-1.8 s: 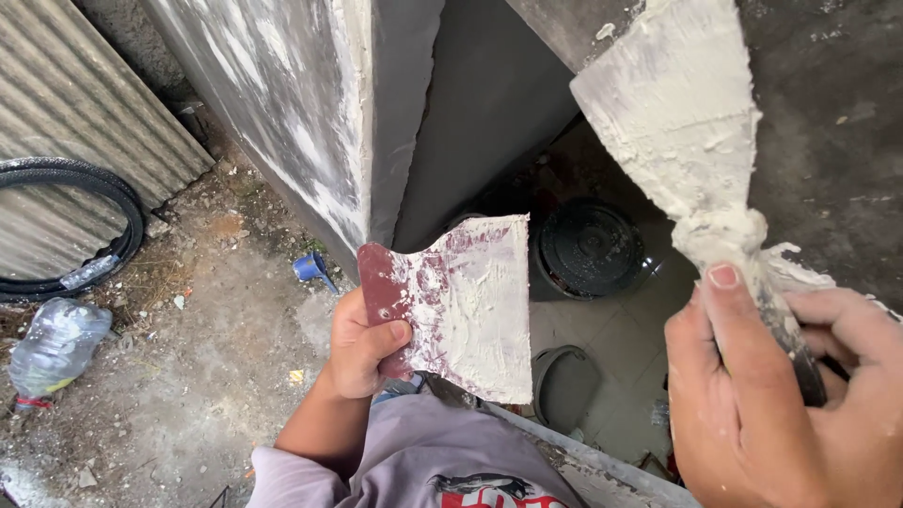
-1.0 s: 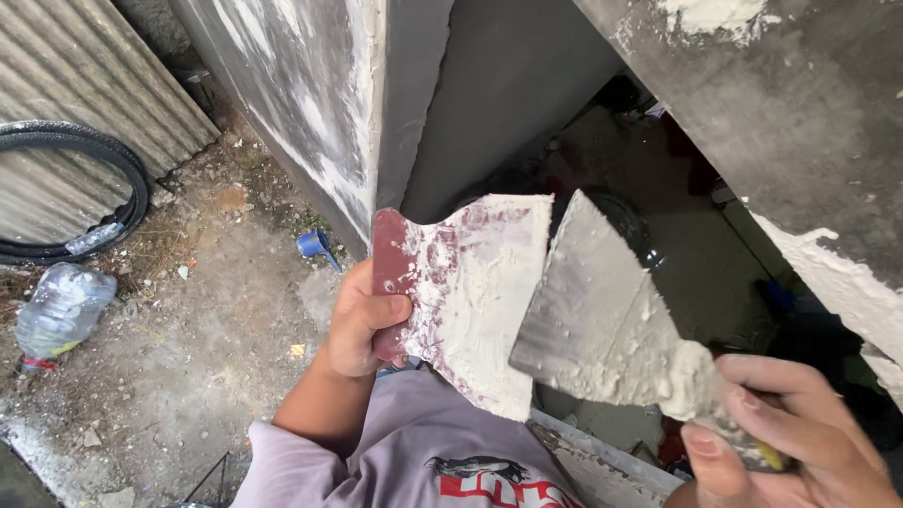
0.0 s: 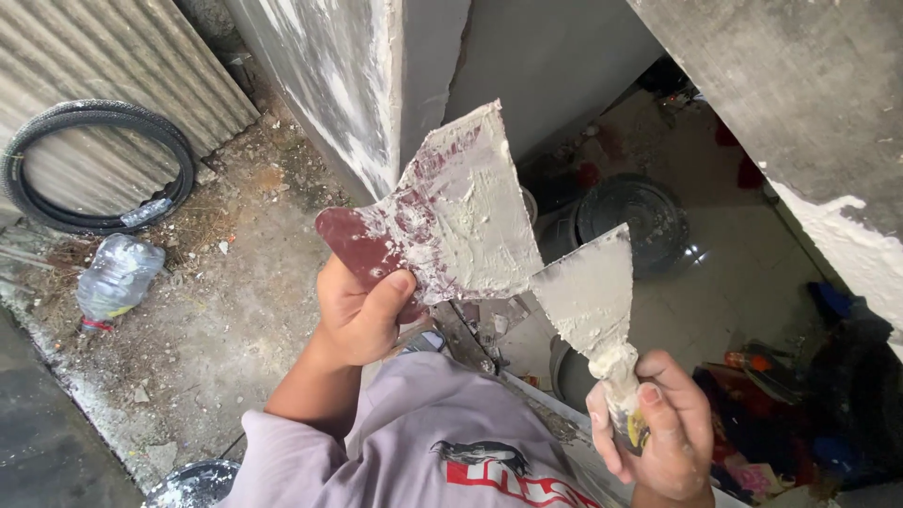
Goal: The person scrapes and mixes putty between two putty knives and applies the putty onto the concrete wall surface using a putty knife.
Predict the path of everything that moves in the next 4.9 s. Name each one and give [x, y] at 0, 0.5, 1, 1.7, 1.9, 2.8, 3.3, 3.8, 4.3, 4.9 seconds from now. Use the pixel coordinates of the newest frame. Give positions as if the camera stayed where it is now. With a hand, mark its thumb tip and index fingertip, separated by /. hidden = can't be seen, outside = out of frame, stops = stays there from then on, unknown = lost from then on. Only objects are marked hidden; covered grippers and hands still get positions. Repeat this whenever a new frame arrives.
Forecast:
wide maroon putty scraper: [435, 229] [473, 270] [455, 266] [425, 241] [429, 244] [437, 247] [433, 244] [435, 246] [442, 257] [445, 220]
putty knife with black and yellow handle: [607, 336] [602, 313] [623, 328] [689, 159] [698, 166] [715, 166] [726, 165] [754, 170] [750, 149] [746, 194]
left hand: [396, 277]/[406, 249] [433, 310]/[427, 322] [413, 299]/[411, 301] [386, 275]/[391, 264] [387, 275]/[394, 267] [394, 272]/[407, 258] [389, 268]/[402, 254] [388, 267]/[404, 249] [385, 269]/[422, 241] [378, 243]/[415, 184]
right hand: [657, 385]/[618, 382] [644, 362]/[608, 352] [635, 387]/[646, 354] [702, 264]/[708, 231] [710, 260]/[713, 242] [717, 282]/[727, 248] [741, 303]/[747, 248] [716, 269]/[746, 234] [726, 281]/[752, 242] [734, 328]/[737, 292]

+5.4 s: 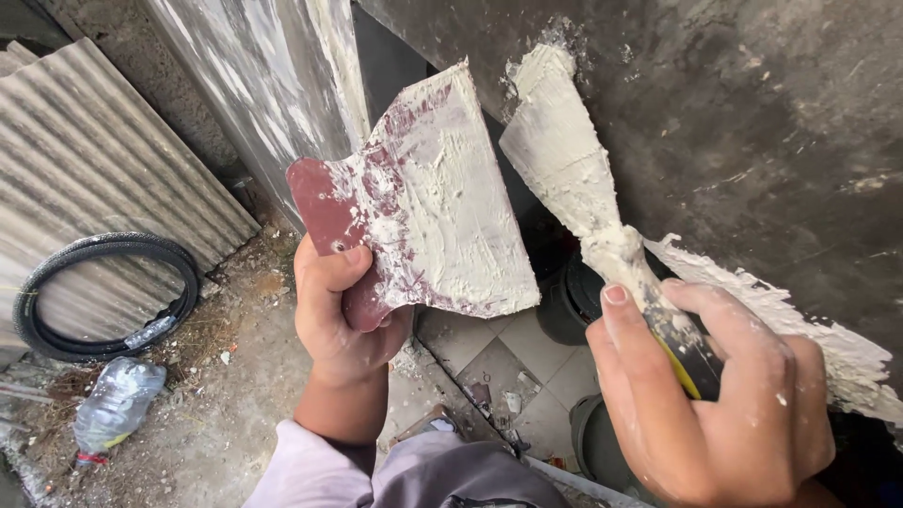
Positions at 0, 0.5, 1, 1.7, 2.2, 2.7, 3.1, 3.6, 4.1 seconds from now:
wide maroon putty scraper: [416, 214] [408, 231] [398, 251] [404, 331] [495, 391] [662, 472] outside outside outside
putty knife with black and yellow handle: [607, 236] [610, 222] [629, 265] [638, 365] [701, 506] outside outside outside outside
left hand: [351, 257]/[377, 186] [343, 275]/[364, 204] [335, 292]/[362, 225] [351, 349]/[374, 294] [448, 384]/[473, 365] [634, 434]/[644, 447] [730, 506]/outside outside outside
right hand: [620, 328]/[616, 294] [623, 319]/[623, 283] [624, 364]/[627, 321] [664, 434]/[709, 421] outside outside outside outside outside

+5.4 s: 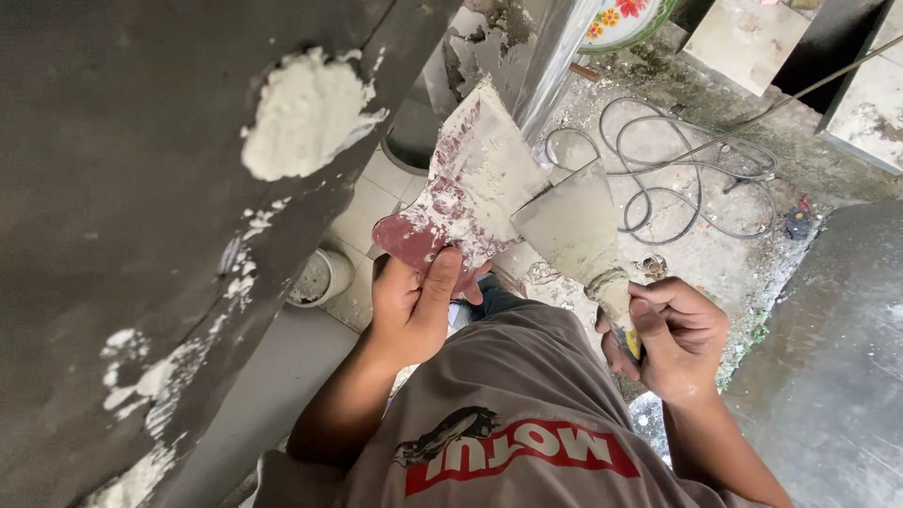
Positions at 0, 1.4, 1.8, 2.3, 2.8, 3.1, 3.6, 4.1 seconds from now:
wide maroon putty scraper: [459, 198] [469, 192] [502, 242] [507, 258] [552, 214] [564, 190] [592, 160] [663, 104]
putty knife with black and yellow handle: [595, 265] [630, 254] [624, 280] [630, 254] [685, 202] [733, 150] [746, 95] [821, 66]
left hand: [452, 258]/[465, 244] [453, 258]/[465, 245] [472, 302]/[485, 286] [477, 301]/[485, 293] [512, 257]/[529, 237] [527, 229]/[540, 210] [555, 195]/[567, 182] [618, 135]/[632, 134]
right hand: [642, 302]/[622, 298] [669, 296]/[648, 290] [669, 320]/[652, 320] [675, 289]/[659, 291] [737, 256]/[718, 250] [769, 213]/[752, 202] [783, 155]/[744, 141] [846, 134]/[809, 113]

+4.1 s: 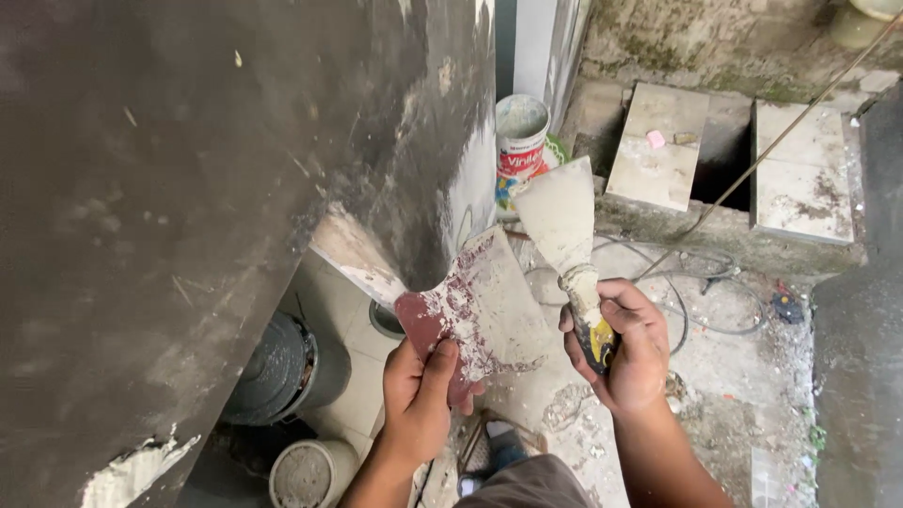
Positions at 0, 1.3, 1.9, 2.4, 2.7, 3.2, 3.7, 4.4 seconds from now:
wide maroon putty scraper: [476, 313] [477, 263] [446, 282] [444, 281] [450, 285] [457, 289] [454, 288] [448, 293]
putty knife with black and yellow handle: [574, 265] [543, 172] [477, 167] [473, 180] [471, 179] [479, 178] [479, 169] [485, 172]
left hand: [447, 344]/[464, 336] [449, 297]/[459, 300] [410, 325]/[417, 301] [409, 321]/[417, 297] [415, 325]/[422, 299] [425, 328]/[433, 309] stops
right hand: [612, 305]/[583, 295] [566, 223]/[560, 204] [490, 205]/[504, 191] [484, 211]/[499, 200] [484, 210]/[497, 201] [494, 210]/[504, 200] [495, 207]/[505, 194] [501, 209]/[508, 198]

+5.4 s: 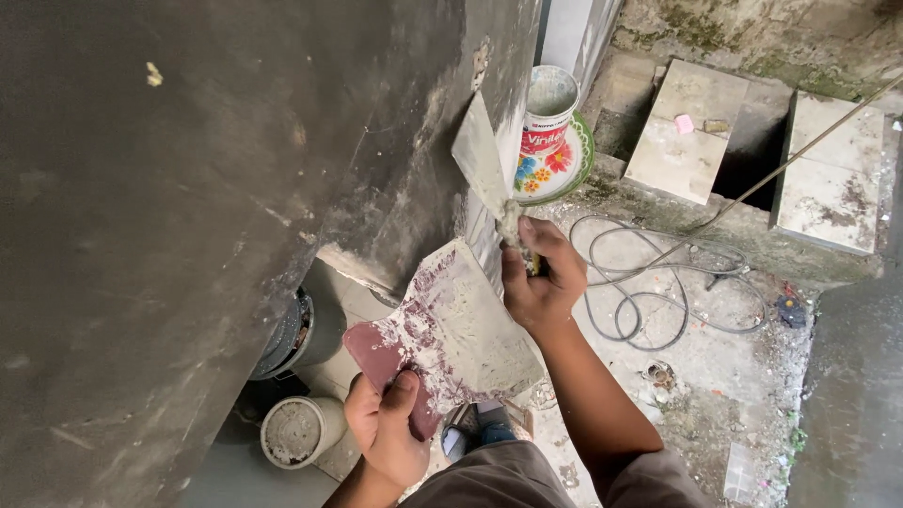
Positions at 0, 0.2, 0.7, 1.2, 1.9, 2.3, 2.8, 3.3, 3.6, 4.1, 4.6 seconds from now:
wide maroon putty scraper: [443, 334] [441, 337] [440, 343] [439, 350] [444, 358] [481, 370] [456, 379] [443, 378] [460, 404] [489, 426] [470, 387]
putty knife with black and yellow handle: [498, 198] [497, 180] [510, 200] [500, 179] [565, 281] [558, 366] [591, 402] [628, 442] [614, 446] [610, 437] [628, 335]
left hand: [404, 382]/[419, 350] [405, 385]/[417, 356] [402, 391]/[415, 362] [402, 397]/[414, 372] [400, 401]/[412, 370] [429, 396]/[444, 380] [403, 407]/[426, 386] [414, 444]/[425, 440] [433, 461]/[436, 440] [462, 474]/[457, 463] [445, 427]/[447, 420]
right hand: [509, 241]/[522, 228] [510, 237]/[522, 224] [517, 245]/[528, 231] [510, 237]/[522, 224] [598, 322]/[562, 308] [582, 395]/[586, 372] [625, 422]/[630, 401] [672, 480]/[625, 474] [655, 483]/[611, 485] [655, 469]/[608, 471] [664, 387]/[624, 367]

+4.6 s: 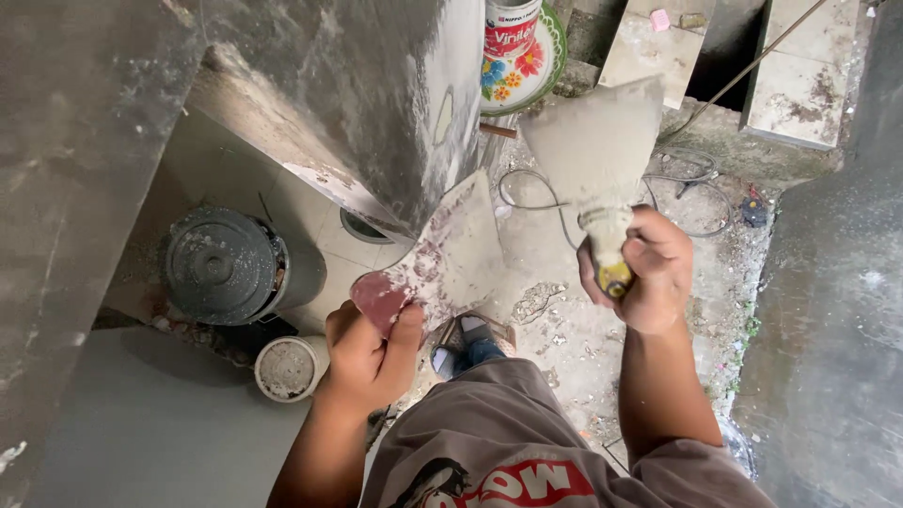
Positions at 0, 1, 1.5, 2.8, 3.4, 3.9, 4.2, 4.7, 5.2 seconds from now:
wide maroon putty scraper: [437, 265] [417, 242] [412, 238] [415, 276] [425, 281] [382, 264] [380, 274] [435, 286] [461, 295]
putty knife with black and yellow handle: [601, 195] [473, 8] [474, 17] [588, 244] [567, 278] [590, 250] [579, 285] [578, 289] [578, 277]
left hand: [414, 307]/[415, 301] [373, 297]/[383, 266] [370, 286]/[380, 253] [352, 311]/[369, 276] [415, 352]/[364, 307] [333, 331]/[344, 290] [362, 344]/[364, 315] [426, 350]/[419, 330] [445, 352]/[442, 332]
right hand: [638, 241]/[597, 231] [490, 74]/[507, 17] [499, 75]/[513, 25] [639, 239]/[619, 252] [585, 284]/[600, 258] [639, 287]/[592, 278] [642, 310]/[601, 298] [639, 316]/[600, 301] [637, 308]/[588, 302]

